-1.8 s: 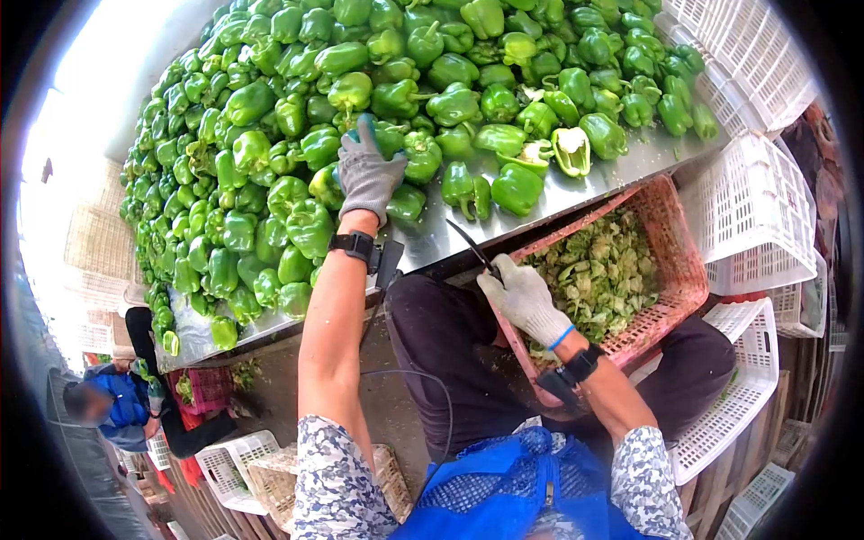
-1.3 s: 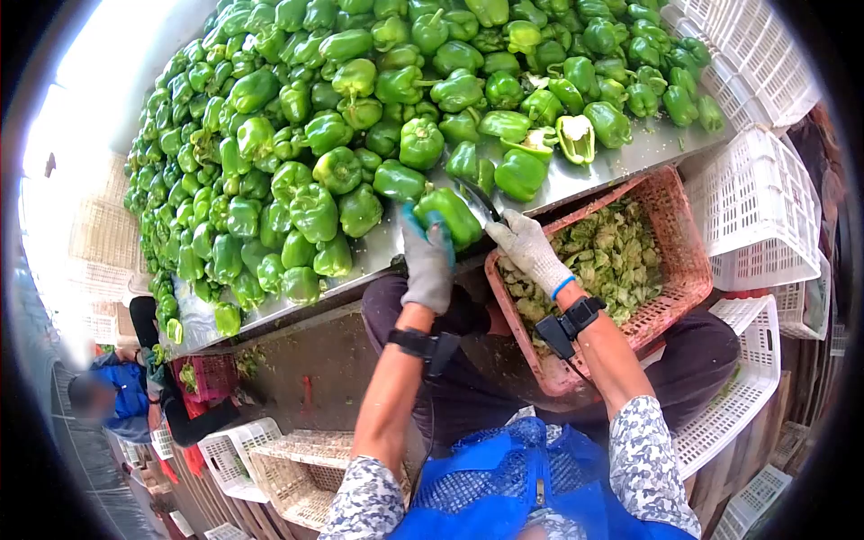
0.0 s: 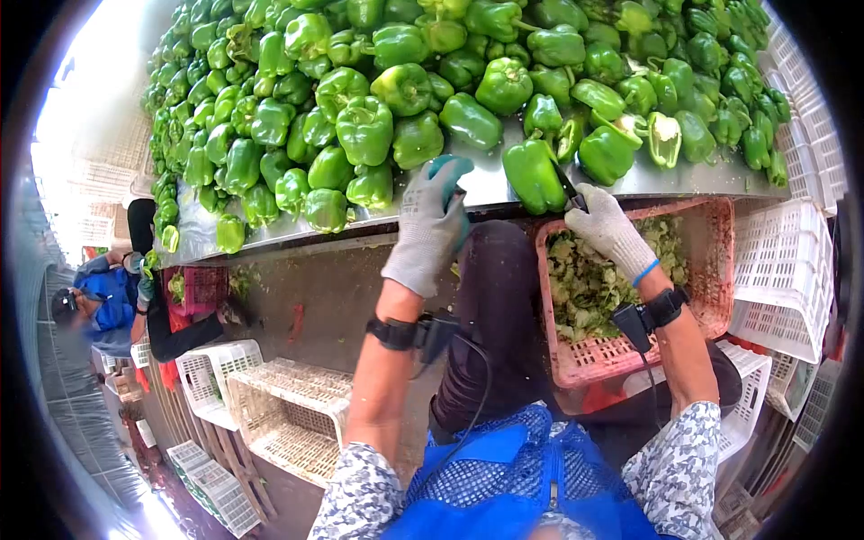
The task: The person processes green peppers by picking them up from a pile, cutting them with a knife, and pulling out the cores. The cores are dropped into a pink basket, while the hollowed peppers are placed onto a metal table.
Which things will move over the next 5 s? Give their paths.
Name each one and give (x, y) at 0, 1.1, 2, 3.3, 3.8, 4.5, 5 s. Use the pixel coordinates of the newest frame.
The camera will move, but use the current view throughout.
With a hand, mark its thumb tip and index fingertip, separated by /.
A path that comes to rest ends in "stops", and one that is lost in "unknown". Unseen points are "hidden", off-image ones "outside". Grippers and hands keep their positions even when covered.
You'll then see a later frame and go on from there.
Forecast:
knife with dark blade: (568, 188) (555, 217) (620, 255) (717, 183) stops
large green pepper: (535, 175) (545, 176) (535, 166) (520, 167) (587, 255) (579, 296) (608, 291)
left hand: (465, 199)/(467, 164) (545, 154)/(521, 116) (528, 158)/(485, 145) (524, 165)/(498, 139) (610, 265)/(608, 215) (602, 286)/(603, 274) (624, 273)/(627, 256)
right hand: (570, 212)/(575, 203) (552, 236)/(571, 224) (608, 283)/(618, 277) (665, 195)/(667, 187) (592, 274)/(607, 211) (597, 300)/(604, 251) (670, 277)/(668, 268)

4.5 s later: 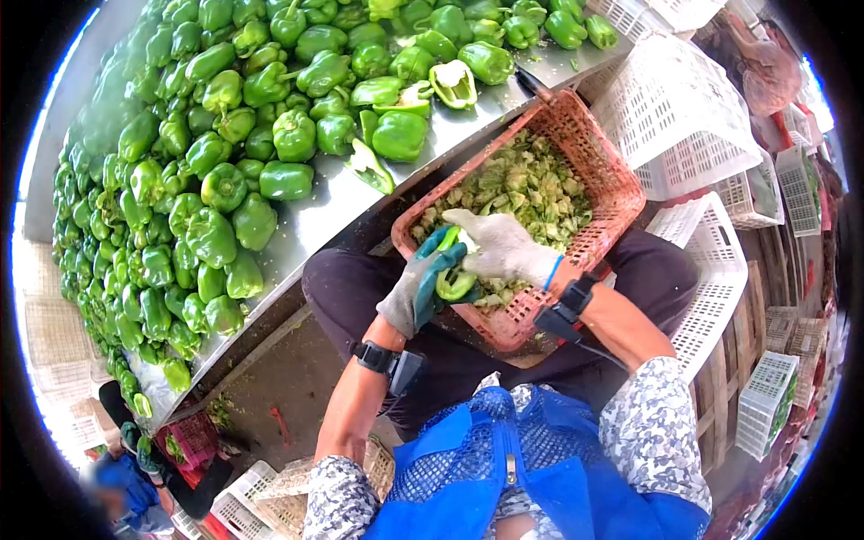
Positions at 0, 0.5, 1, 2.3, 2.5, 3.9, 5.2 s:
large green pepper: (455, 266) (476, 244) (488, 216) (491, 235) (499, 227) (504, 229) (485, 209)
left hand: (457, 245)/(461, 234) (464, 221)/(468, 204) (477, 199)/(472, 176) (485, 209)/(492, 200) (496, 212)/(497, 207) (495, 217)/(490, 209) (487, 209)/(485, 182)
right hand: (468, 259)/(447, 215) (541, 193)/(541, 188) (526, 207)/(518, 199) (510, 244)/(515, 221) (505, 249)/(517, 221) (494, 270)/(505, 267) (515, 209)/(509, 191)

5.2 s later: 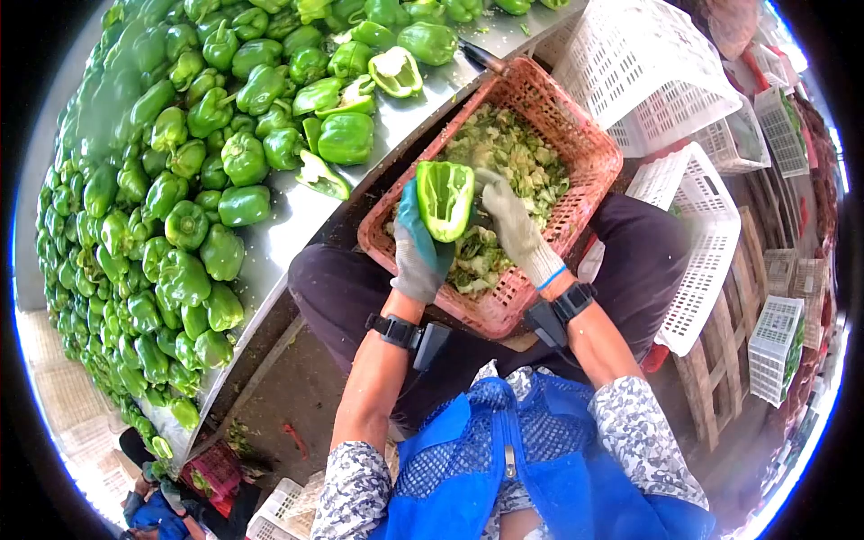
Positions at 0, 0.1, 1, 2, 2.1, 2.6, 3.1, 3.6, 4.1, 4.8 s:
large green pepper: (444, 200) (453, 201) (495, 196) (472, 184) (473, 204) hidden hidden hidden hidden hidden
round green pepper: (346, 138) (346, 138) (346, 138) (346, 138) (346, 138) (346, 138) (335, 141) (368, 131) (398, 142) (444, 148)
small green pepper piece: hidden hidden hidden hidden hidden hidden hidden (349, 134) (376, 149) (360, 141)
left hand: (445, 200)/(440, 171) (438, 198)/(447, 176) (476, 201)/(478, 183) (439, 187)/(452, 177) (473, 200)/(468, 176) (439, 193)/(447, 187) (383, 199)/(386, 187) (351, 175)/(376, 156) (361, 155)/(379, 149) (368, 147)/(383, 132)
right hand: (478, 193)/(472, 174) (475, 205)/(472, 179) (512, 190)/(506, 169) (480, 218)/(484, 184) (490, 240)/(478, 200) (681, 186)/(695, 167) (350, 163)/(314, 130) (353, 150)/(365, 104) (379, 156)/(390, 118) (465, 119)/(428, 130)

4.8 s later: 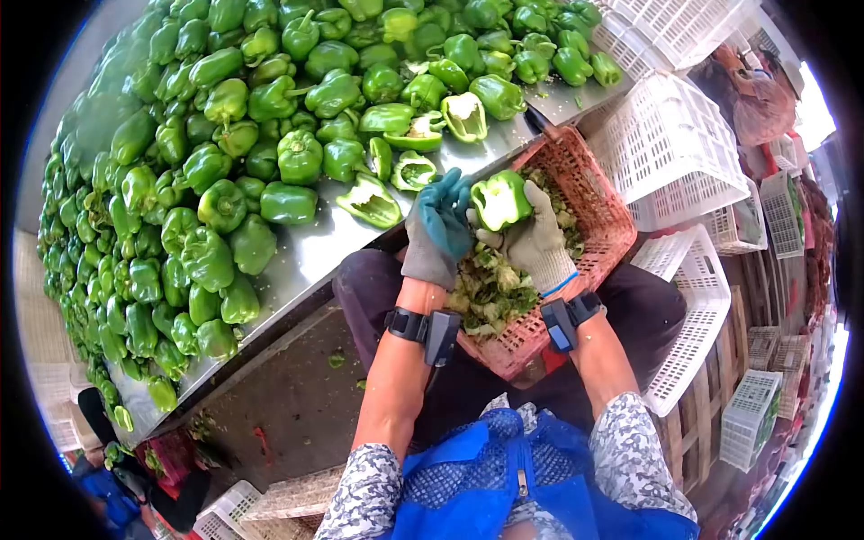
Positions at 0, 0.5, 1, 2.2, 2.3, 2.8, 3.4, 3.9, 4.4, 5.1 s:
round green pepper: (501, 200) (474, 227) (484, 237) (482, 242) (477, 241) (499, 269) (510, 256) (508, 247) (500, 243) (502, 265)
left hand: (431, 182)/(447, 171) (450, 200)/(476, 191) (471, 226)/(481, 213) (506, 237)/(497, 230) (502, 239)/(498, 233) (492, 238)/(505, 237) (514, 248)/(511, 229) (503, 231)/(511, 225) (480, 216)/(504, 211) (496, 226)/(520, 234)
right hand: (530, 180)/(491, 180) (481, 220)/(504, 207) (479, 250)/(502, 225) (494, 250)/(503, 242) (489, 256)/(503, 241) (545, 246)/(525, 239) (553, 237)/(524, 231) (505, 255)/(511, 257) (575, 233)/(552, 225) (514, 251)/(518, 250)

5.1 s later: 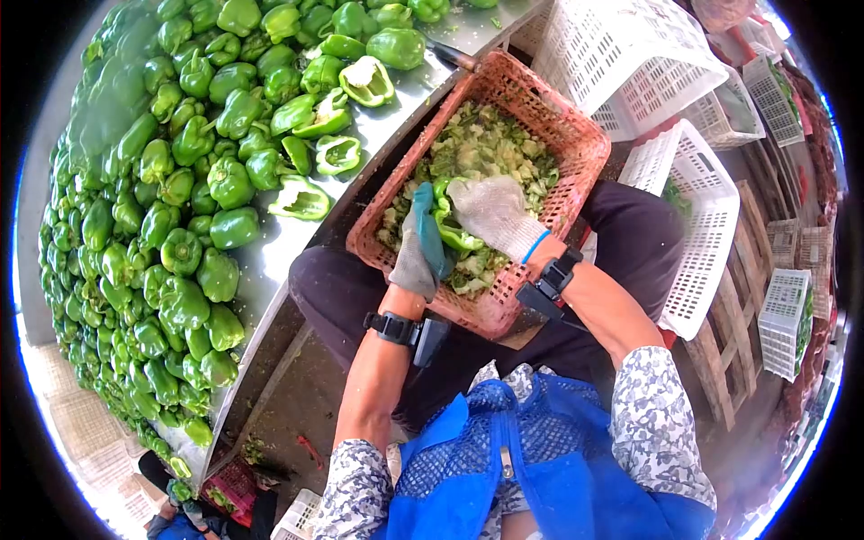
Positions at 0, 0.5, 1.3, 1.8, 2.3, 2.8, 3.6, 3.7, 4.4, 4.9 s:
green pepper slice: (300, 198) (300, 198) (300, 198) (300, 198) (300, 198) (300, 198) (296, 203) (297, 203) (379, 247) (412, 255)
round green pepper: (452, 219) (446, 208) (688, 191) hidden hidden hidden hidden hidden hidden hidden
small green pepper piece: (337, 154) (337, 154) (337, 154) (337, 154) (355, 131) (453, 121) hidden hidden hidden hidden
left hand: (426, 181)/(457, 181) (412, 187)/(430, 179) (587, 208)/(590, 164) (382, 188)/(396, 183) (342, 196)/(360, 184) (364, 196)/(378, 196) (343, 226)/(354, 210) (331, 231)/(341, 216) (367, 236)/(338, 209) (391, 227)/(418, 222)
right hand: (458, 201)/(464, 198) (496, 186)/(510, 189) (684, 196)/(694, 157) (478, 126)/(470, 103) (364, 134)/(360, 136) (455, 126)/(458, 133) (311, 209)/(295, 190) (296, 203)/(286, 192) (368, 238)/(365, 214) (428, 238)/(431, 244)

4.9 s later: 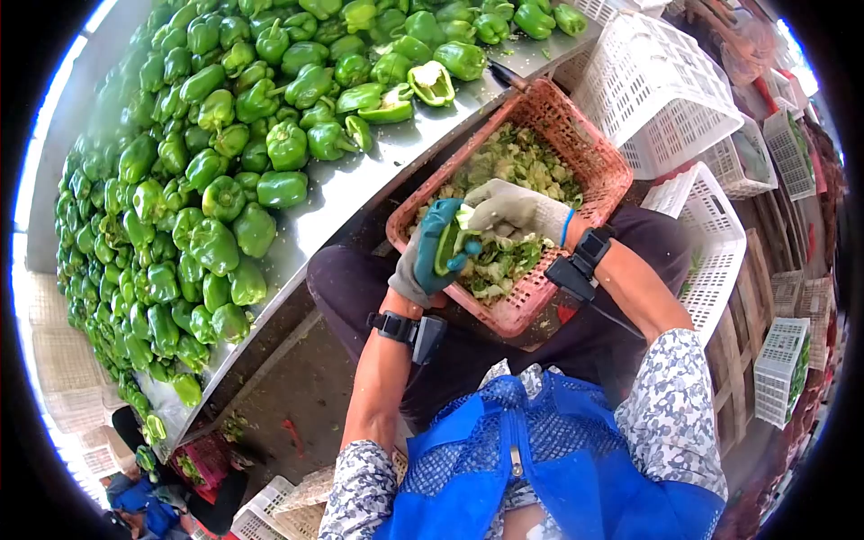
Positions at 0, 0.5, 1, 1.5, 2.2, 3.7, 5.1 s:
green pepper slice: (451, 240) (496, 212) (475, 223) (471, 205) (562, 180) hidden hidden
green pepper half with white core: (431, 84) (431, 84) (431, 84) (431, 84) (431, 84) (469, 186) (479, 252)
left hand: (441, 206)/(465, 207) (508, 210)/(495, 186) (462, 186)/(483, 186) (446, 179)/(463, 187) (443, 174)/(462, 166) (440, 168)/(467, 156) (495, 226)/(488, 215)
right hand: (473, 220)/(474, 227) (529, 186)/(493, 190) (485, 211)/(492, 207) (488, 216)/(494, 197) (591, 187)/(588, 164) (483, 183)/(480, 153) (479, 234)/(482, 206)

